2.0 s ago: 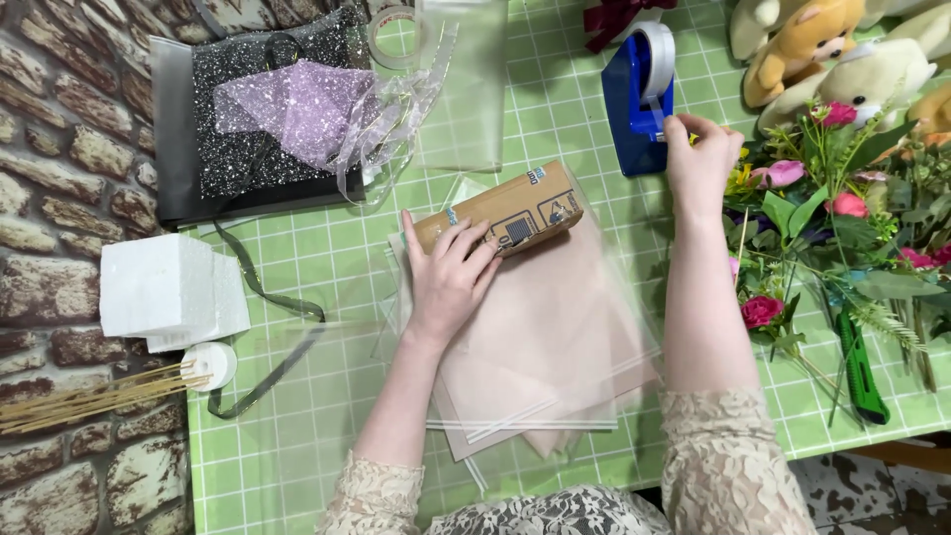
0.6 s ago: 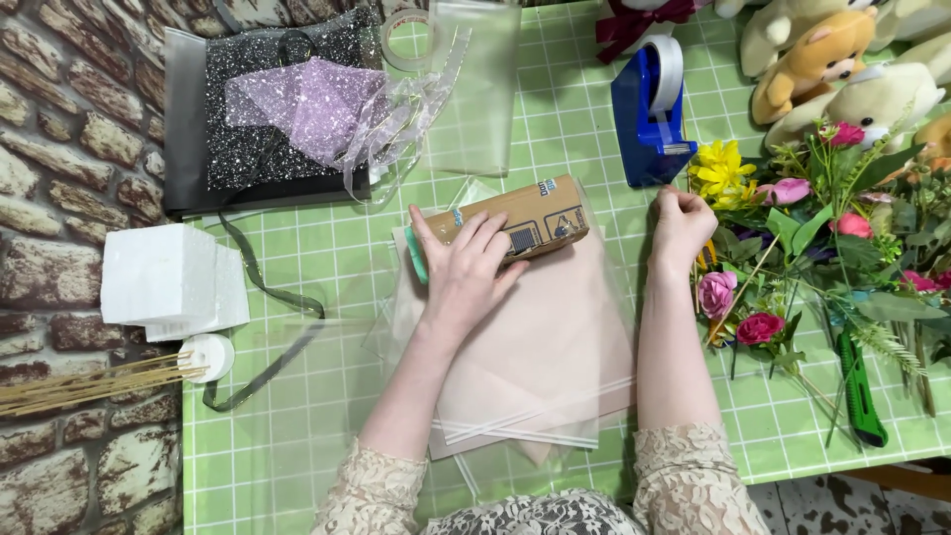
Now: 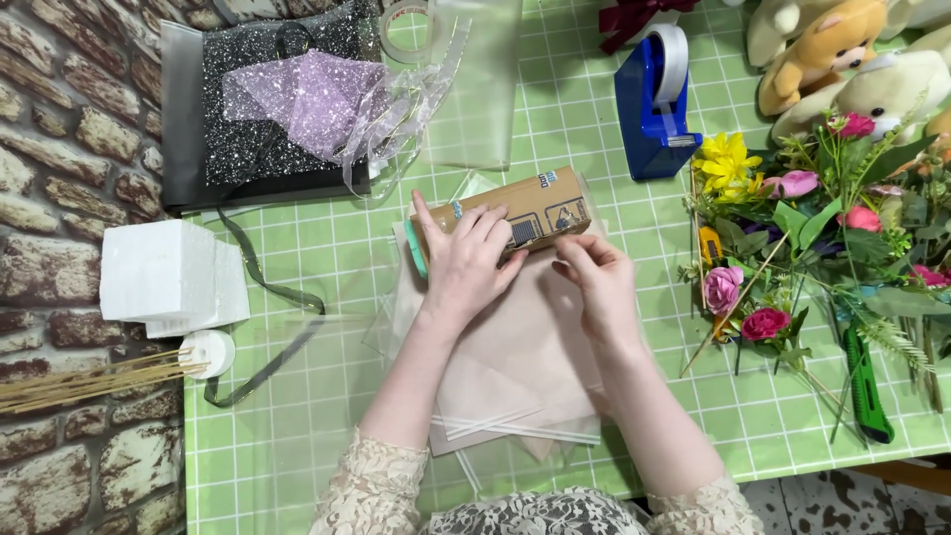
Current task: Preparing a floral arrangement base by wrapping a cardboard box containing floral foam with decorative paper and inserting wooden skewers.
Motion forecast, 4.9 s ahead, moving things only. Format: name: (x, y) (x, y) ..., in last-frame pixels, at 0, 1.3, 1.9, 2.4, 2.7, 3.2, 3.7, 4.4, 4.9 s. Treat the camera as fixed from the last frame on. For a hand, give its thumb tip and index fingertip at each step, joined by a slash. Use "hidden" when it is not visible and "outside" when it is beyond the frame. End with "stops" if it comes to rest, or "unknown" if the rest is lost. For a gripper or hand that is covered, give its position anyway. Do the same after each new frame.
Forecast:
cardboard box with green floral foam: (499, 221) (500, 222) (499, 221) (499, 221) (501, 215) (509, 198) (500, 207) (500, 209) (498, 225)
left hand: (523, 252)/(505, 241) (520, 247)/(532, 226) (520, 247)/(532, 226) (519, 249)/(531, 222) (507, 234)/(501, 187) (522, 250)/(427, 156) (490, 237)/(437, 153) (544, 253)/(494, 197) (528, 240)/(427, 166)
right hand: (556, 241)/(557, 240) (540, 259)/(552, 243) (536, 251)/(550, 251) (538, 248)/(550, 225) (541, 238)/(543, 213) (552, 249)/(565, 228) (547, 271)/(565, 249) (551, 268)/(566, 249) (525, 284)/(552, 263)

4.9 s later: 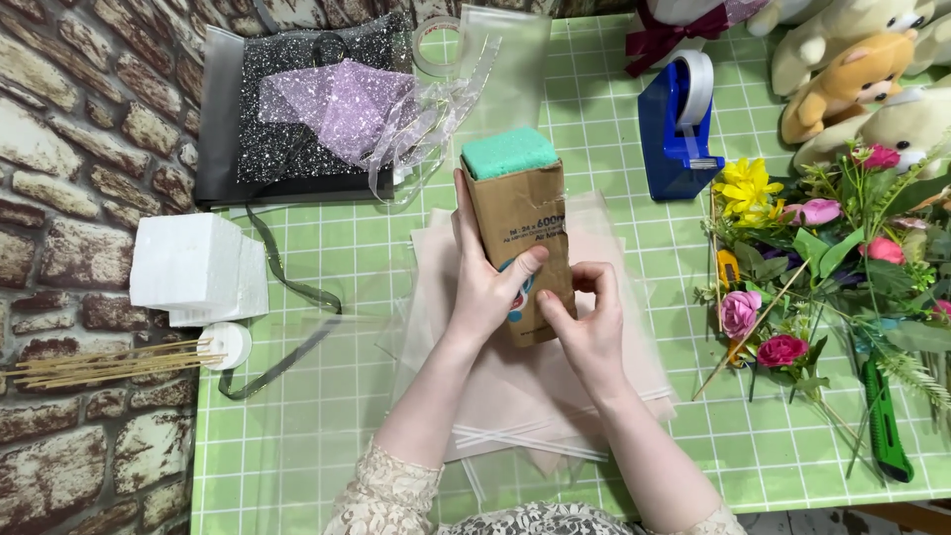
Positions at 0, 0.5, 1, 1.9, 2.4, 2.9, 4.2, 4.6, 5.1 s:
cardboard box with green floral foam: (519, 235) (550, 266) (550, 266) (560, 267) (531, 234) (564, 273) (541, 258) (558, 263) (539, 240)
left hand: (547, 250)/(454, 174) (574, 292)/(500, 195) (574, 296)/(495, 198) (520, 315)/(516, 203) (544, 288)/(519, 231) (556, 321)/(528, 237) (505, 240)/(512, 213) (538, 255)/(520, 214) (532, 267)/(490, 188)
right hand: (541, 294)/(568, 275) (589, 276)/(598, 268) (599, 242)/(603, 242) (569, 317)/(631, 216) (564, 287)/(636, 191) (621, 233)/(600, 201) (584, 226)/(538, 226) (597, 227)/(545, 233) (549, 298)/(576, 219)

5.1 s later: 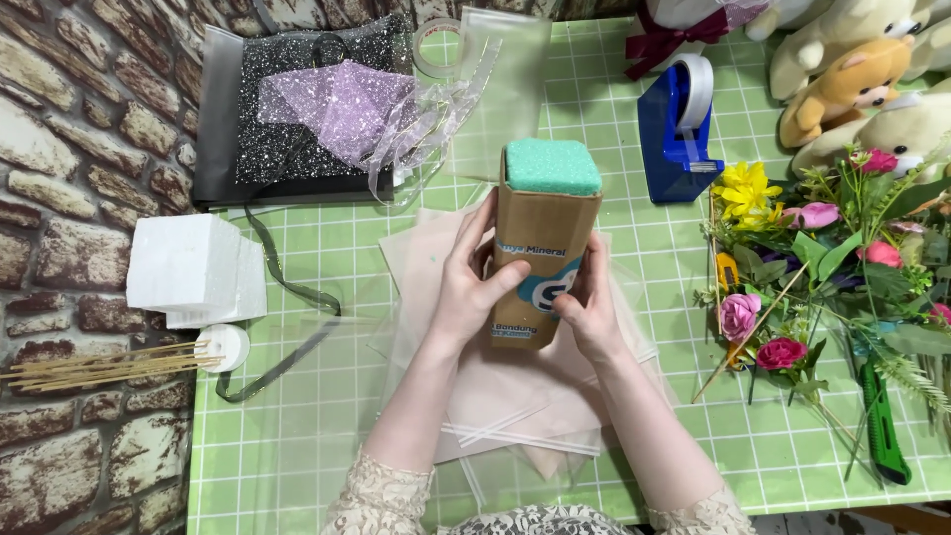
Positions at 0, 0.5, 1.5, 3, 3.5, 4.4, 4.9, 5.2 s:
cardboard box with green floral foam: (541, 242) (543, 265) (459, 290) (437, 270) (466, 271) (478, 271) stops
wooden skewer: (749, 333) (749, 333) hidden (657, 215) (665, 222) (701, 191) (688, 198) (661, 211)
left hand: (534, 270)/(492, 190) (506, 315)/(505, 210) (491, 311)/(464, 242) (461, 313)/(458, 224) (475, 328)/(451, 228) (492, 326)/(468, 231) stops
right hand: (550, 300)/(576, 222) (523, 314)/(543, 258) (705, 269)/(707, 269) (663, 242)/(664, 194) (666, 218)/(658, 208) (628, 214)/(643, 209) (610, 219)/(627, 213) (576, 230)/(591, 231)

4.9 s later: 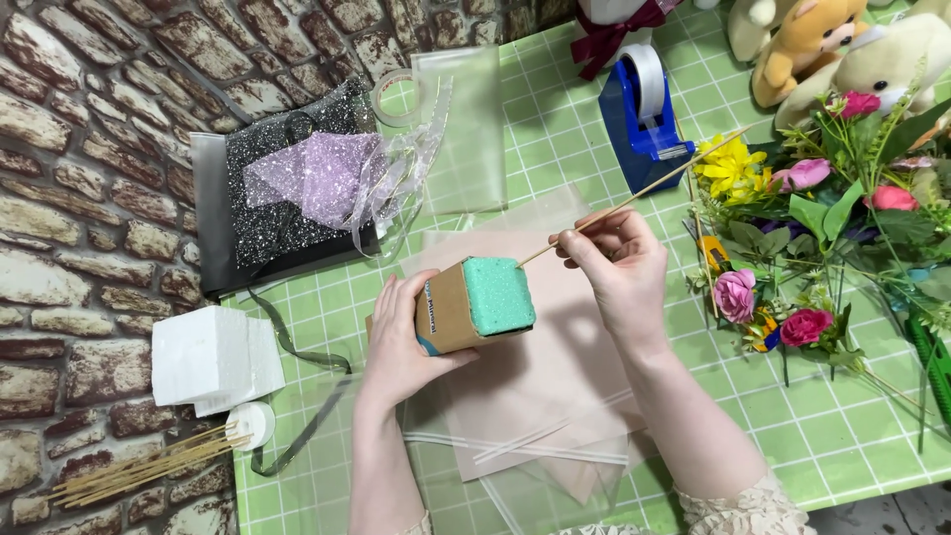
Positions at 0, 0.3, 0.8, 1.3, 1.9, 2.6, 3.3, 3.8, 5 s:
wooden skewer: (632, 198) (612, 216) (599, 217) (577, 220) (586, 236) (575, 239) (546, 234) stops
wooden skewer: (698, 238) (698, 238) (698, 238) (698, 238) (698, 238) (698, 238) (690, 240) (685, 241) (649, 211)
left hand: (479, 363)/(434, 275) (483, 360)/(438, 271) (483, 358)/(437, 270) (493, 348)/(447, 265) (495, 356)/(451, 268) (494, 356)/(449, 268) (486, 354)/(438, 267) (487, 355)/(444, 267) (476, 345)/(420, 261)
right hand: (563, 234)/(581, 224) (534, 252)/(550, 248) (576, 222)/(589, 218) (540, 237)/(553, 235) (612, 208)/(631, 200) (596, 218)/(627, 199) (660, 205)/(661, 205) (685, 232)/(679, 227) (624, 219)/(612, 221)

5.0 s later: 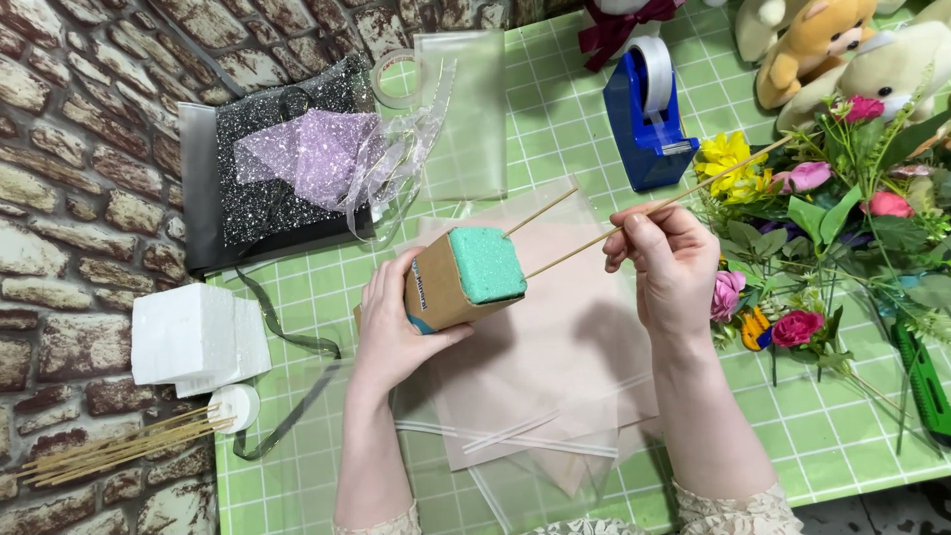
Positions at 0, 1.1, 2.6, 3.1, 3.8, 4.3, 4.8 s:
wooden skewer: (541, 211) (541, 211) (559, 225) (555, 236) (520, 213) stops
wooden skewer: (658, 207) (603, 230) (573, 286) (573, 286) (549, 260) (544, 265) (540, 261)
left hand: (474, 336)/(420, 248) (479, 329)/(419, 243) (485, 342)/(440, 252) (488, 344)/(443, 253) (475, 330)/(415, 244) stops
right hand: (632, 214)/(619, 216) (550, 255)/(548, 258) (591, 219)/(602, 204) (586, 223)/(599, 221) (578, 246)/(578, 228) (551, 263)/(553, 252) (533, 269)/(532, 251)

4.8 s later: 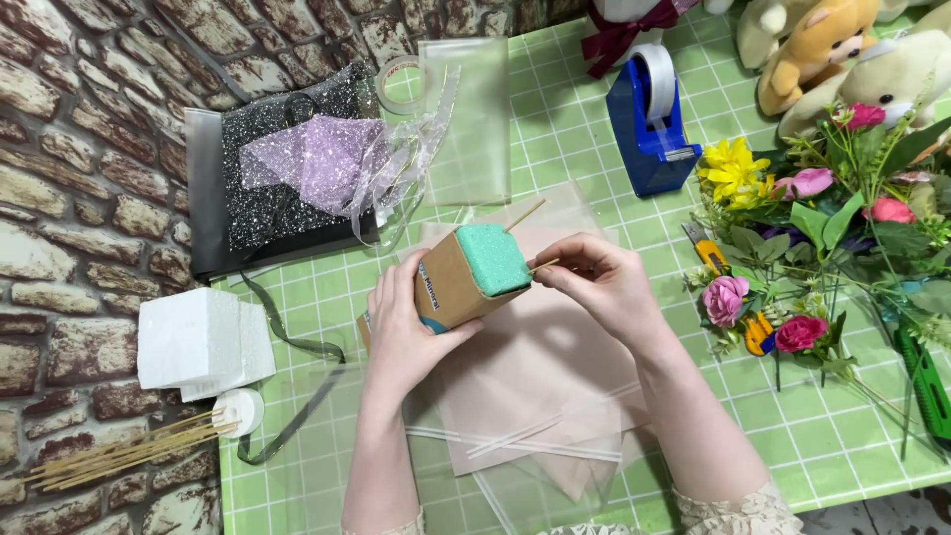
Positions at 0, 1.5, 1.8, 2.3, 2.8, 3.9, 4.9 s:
cardboard box with green floral foam: (452, 282) (460, 301) (462, 299) (454, 302) stops
wooden skewer: (526, 215) (551, 246) (538, 250) stops
wooden skewer: (547, 265) (561, 301) stops
left hand: (484, 332)/(426, 249) (494, 348)/(454, 259) (490, 346)/(450, 257) (481, 357)/(438, 263) (475, 350)/(434, 266) (470, 350)/(433, 265) (478, 353)/(444, 268)
right hand: (539, 272)/(538, 255) (566, 241)/(562, 226) (710, 230)/(712, 229) (721, 234)/(732, 240) (769, 204)/(750, 187) (709, 218)/(685, 235) (674, 220)/(659, 241)

